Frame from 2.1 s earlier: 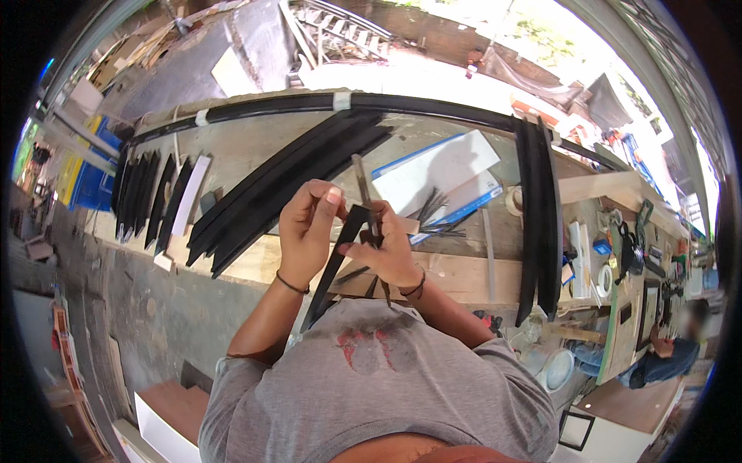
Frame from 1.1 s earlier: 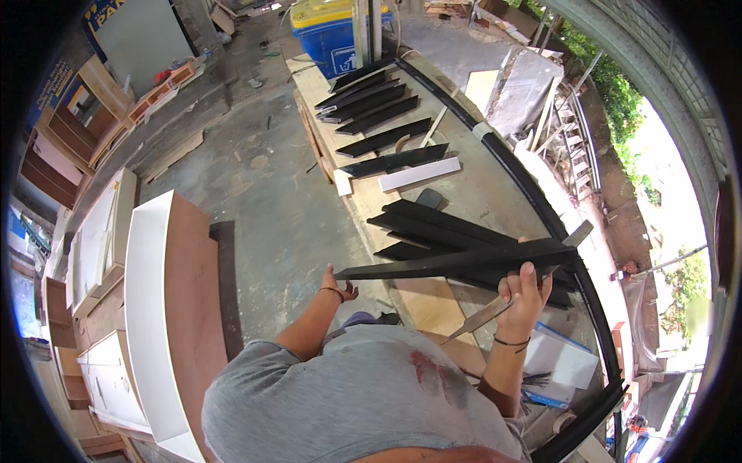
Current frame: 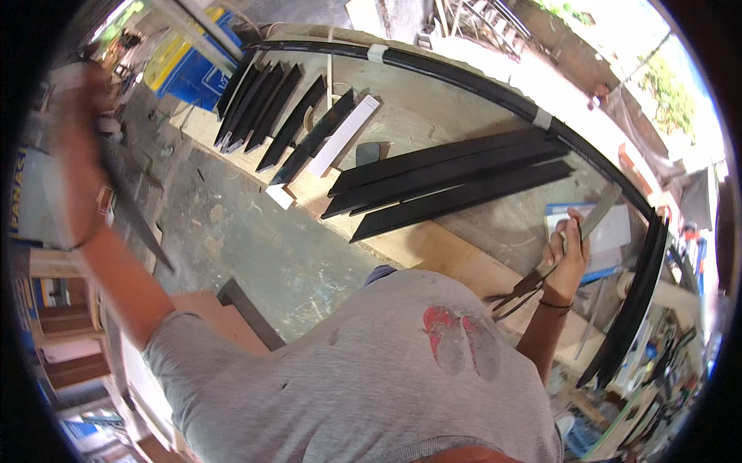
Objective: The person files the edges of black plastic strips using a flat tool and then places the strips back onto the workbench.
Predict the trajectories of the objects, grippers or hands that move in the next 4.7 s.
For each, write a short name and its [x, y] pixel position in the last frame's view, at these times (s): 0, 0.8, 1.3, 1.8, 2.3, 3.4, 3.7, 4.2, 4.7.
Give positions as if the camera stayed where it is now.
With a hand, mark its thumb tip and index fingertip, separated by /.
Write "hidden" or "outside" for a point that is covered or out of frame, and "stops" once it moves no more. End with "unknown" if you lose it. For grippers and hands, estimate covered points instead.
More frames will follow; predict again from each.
long black plastic strip: [122, 194] [475, 236] [474, 207] [470, 216] [472, 214] [468, 219] [465, 223] [459, 234] [456, 234]
flat metal file: [576, 234] [541, 231] [530, 230] [519, 212] [509, 228] [505, 218] [503, 234] [504, 230] [498, 255]
left hand: [181, 88]/[177, 62] [479, 249]/[467, 238] [480, 212]/[464, 219] [478, 224]/[461, 223] [480, 223]/[461, 222] [481, 231]/[460, 213] [480, 237]/[458, 206] [474, 247]/[453, 213] [472, 248]/[451, 215]
right hand: [572, 222]/[567, 210] [505, 234]/[518, 215] [526, 259]/[534, 226] [522, 250]/[521, 215] [516, 261]/[516, 228] [513, 257]/[513, 224] [511, 266]/[510, 234] [510, 265]/[509, 235] [508, 284]/[505, 252]

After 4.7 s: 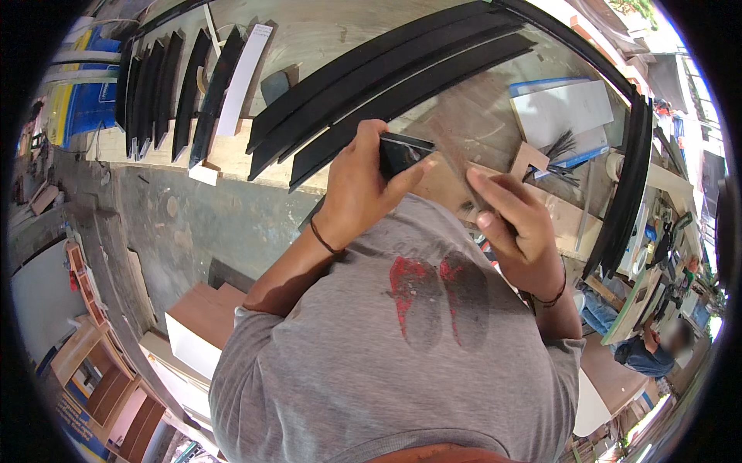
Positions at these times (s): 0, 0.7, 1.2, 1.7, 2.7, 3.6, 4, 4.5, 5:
long black plastic strip: [399, 155] [402, 169] [412, 177] [411, 170] [393, 159] [379, 152] [351, 112] [320, 206] [388, 139]
flat metal file: [461, 174] [464, 195] [477, 182] [478, 178] [466, 156] [462, 148] [474, 157] [470, 158] [445, 148]
left hand: [425, 167]/[385, 132] [428, 182]/[390, 146] [428, 190]/[397, 157] [428, 184]/[397, 152] [421, 167]/[387, 142] [408, 154]/[377, 134] [388, 106]/[376, 93] [343, 75]/[369, 109] [360, 70]/[397, 113]
right hand: [484, 210]/[470, 169] [493, 234]/[474, 194] [497, 217]/[480, 178] [503, 212]/[487, 174] [481, 201]/[470, 159] [474, 184]/[468, 145] [480, 199]/[482, 154] [475, 204]/[478, 161] [460, 191]/[449, 157]

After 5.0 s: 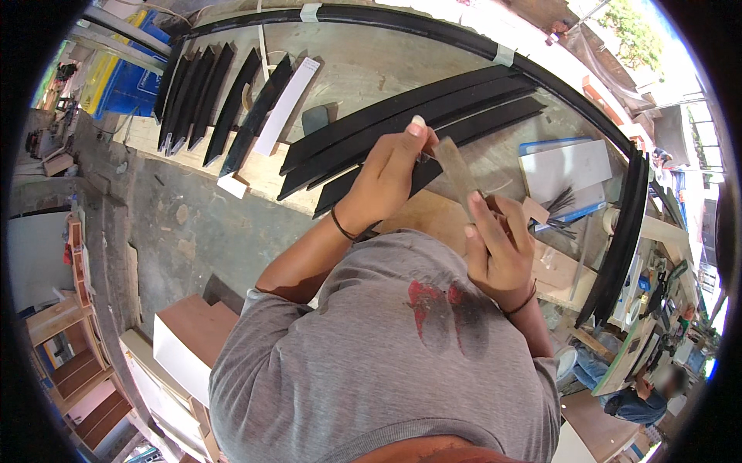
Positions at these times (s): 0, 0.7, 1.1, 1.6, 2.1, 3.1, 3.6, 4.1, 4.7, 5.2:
long black plastic strip: [422, 176] [438, 174] [439, 174] [385, 231] [405, 247] [510, 217] [509, 216] [509, 199] [518, 205] [529, 213]
flat metal file: [465, 189] [473, 169] [469, 181] [509, 178] [541, 211] [558, 221] [547, 222] [556, 211] [561, 224] [547, 227]
left hand: [412, 117]/[430, 158] [434, 131]/[436, 161] [435, 134]/[435, 160] [455, 154]/[442, 165] [487, 171]/[458, 170] [515, 220]/[514, 203] [516, 217]/[512, 199] [531, 202]/[517, 196] [535, 200]/[521, 195] [534, 188]/[519, 196]
right hand: [473, 226]/[468, 195] [479, 215]/[475, 179] [479, 221]/[477, 185] [508, 218]/[514, 181] [534, 248]/[546, 216] [565, 249]/[564, 224] [559, 242]/[556, 217] [558, 245]/[562, 216] [560, 255]/[567, 226] [547, 252]/[557, 232]

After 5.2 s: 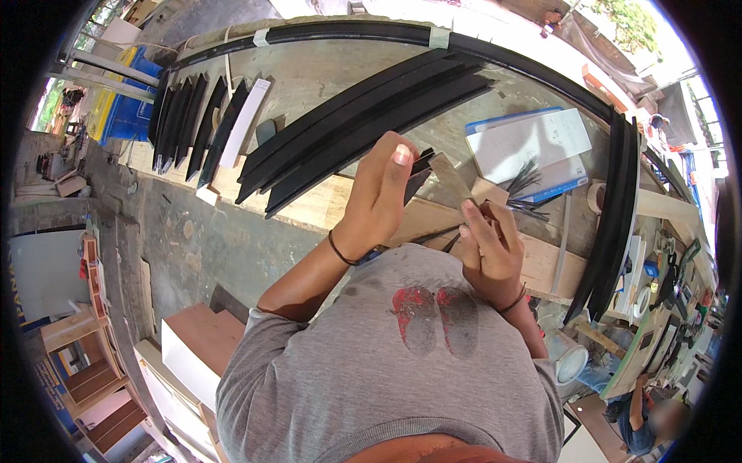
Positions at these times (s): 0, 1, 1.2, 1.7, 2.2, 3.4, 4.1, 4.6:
long black plastic strip: [415, 181] [411, 195] [407, 196] [397, 183] [360, 230] [361, 219] [373, 205] [372, 206]
flat metal file: [459, 197] [457, 192] [458, 200] [467, 177] [469, 176] [466, 179] [463, 178] [459, 176]
left hand: [399, 149]/[411, 166] [439, 206]/[416, 187] [438, 207]/[414, 188] [424, 188]/[414, 171] [389, 139]/[395, 146] [398, 143]/[392, 126] [381, 146]/[382, 114] [377, 152]/[371, 125]
right hand: [470, 228]/[467, 200] [478, 229]/[468, 193] [482, 232]/[470, 198] [480, 212]/[476, 178] [482, 214]/[479, 181] [478, 216]/[476, 183] [476, 217]/[474, 182] [468, 215]/[471, 177]

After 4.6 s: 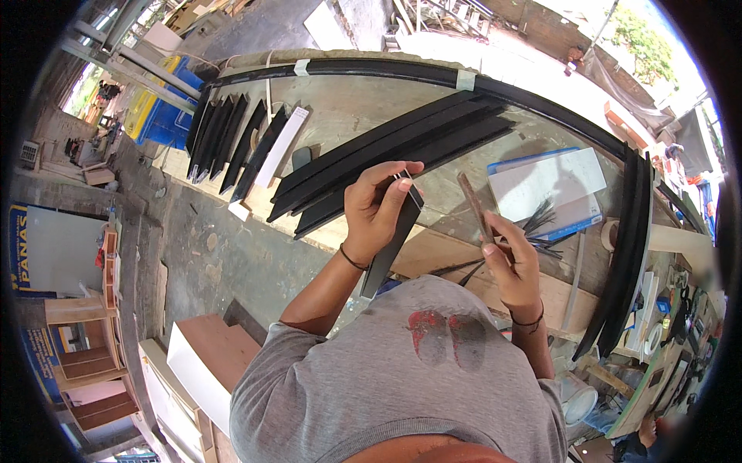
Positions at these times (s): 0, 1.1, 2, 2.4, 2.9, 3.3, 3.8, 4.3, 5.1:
long black plastic strip: [397, 235] [506, 242] [622, 253] stops
flat metal file: [477, 211] [574, 265] [583, 329] [576, 318] [559, 333] [522, 346] [505, 235] [470, 203] [472, 217]
long black plastic strip: [362, 137] [362, 137] [362, 137] [369, 132] [379, 132] [373, 161] [420, 239] [400, 227] [418, 221]
left hand: [405, 184]/[402, 160] [486, 204]/[484, 144] [389, 180]/[382, 158] [371, 166]/[367, 147] [371, 147]/[366, 144] [360, 164]/[362, 162] [334, 269]/[334, 260] [338, 254]/[339, 239] [415, 227]/[418, 206]
right hand: [483, 247]/[487, 211] [594, 238]/[587, 242] [592, 349]/[595, 339] [591, 340]/[593, 328] [588, 351]/[590, 338] [569, 355]/[565, 347] [488, 213]/[512, 199] [437, 191]/[449, 178] [430, 206]/[437, 200]

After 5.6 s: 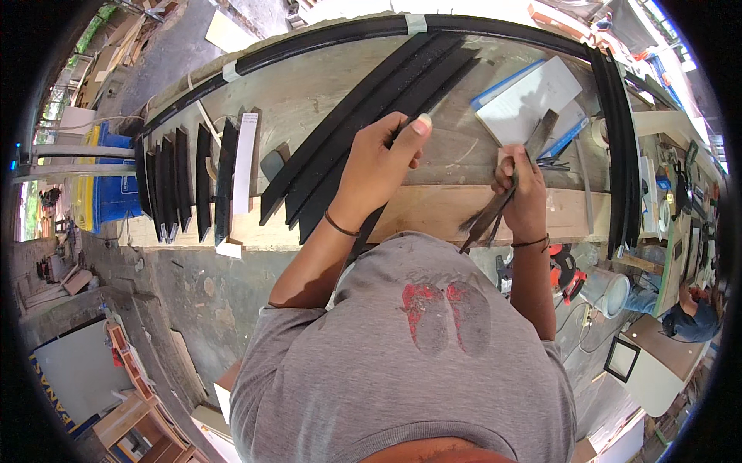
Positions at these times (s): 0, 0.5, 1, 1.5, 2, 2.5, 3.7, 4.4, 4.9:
flat metal file: [522, 162] [493, 151] [465, 173] [473, 160] [465, 140] [466, 151] [423, 161] [459, 201] [434, 174]
long black plastic strip: [373, 218] [388, 182] [403, 151] [404, 154] [409, 162] [404, 172] [421, 192] [408, 195] [415, 191]
left hand: [422, 122]/[417, 146] [392, 95]/[414, 131] [431, 146]/[412, 136] [437, 156]/[415, 142] [438, 162]/[414, 149] [436, 174]/[413, 155] [442, 214]/[439, 187] [440, 218]/[431, 200] [443, 218]/[436, 195]
right hand: [516, 149]/[502, 150] [491, 172]/[488, 149] [482, 211]/[480, 171] [512, 203]/[494, 162] [503, 187]/[487, 148] [509, 189]/[487, 155] [477, 193]/[449, 156] [489, 220]/[464, 191] [486, 200]/[456, 179]

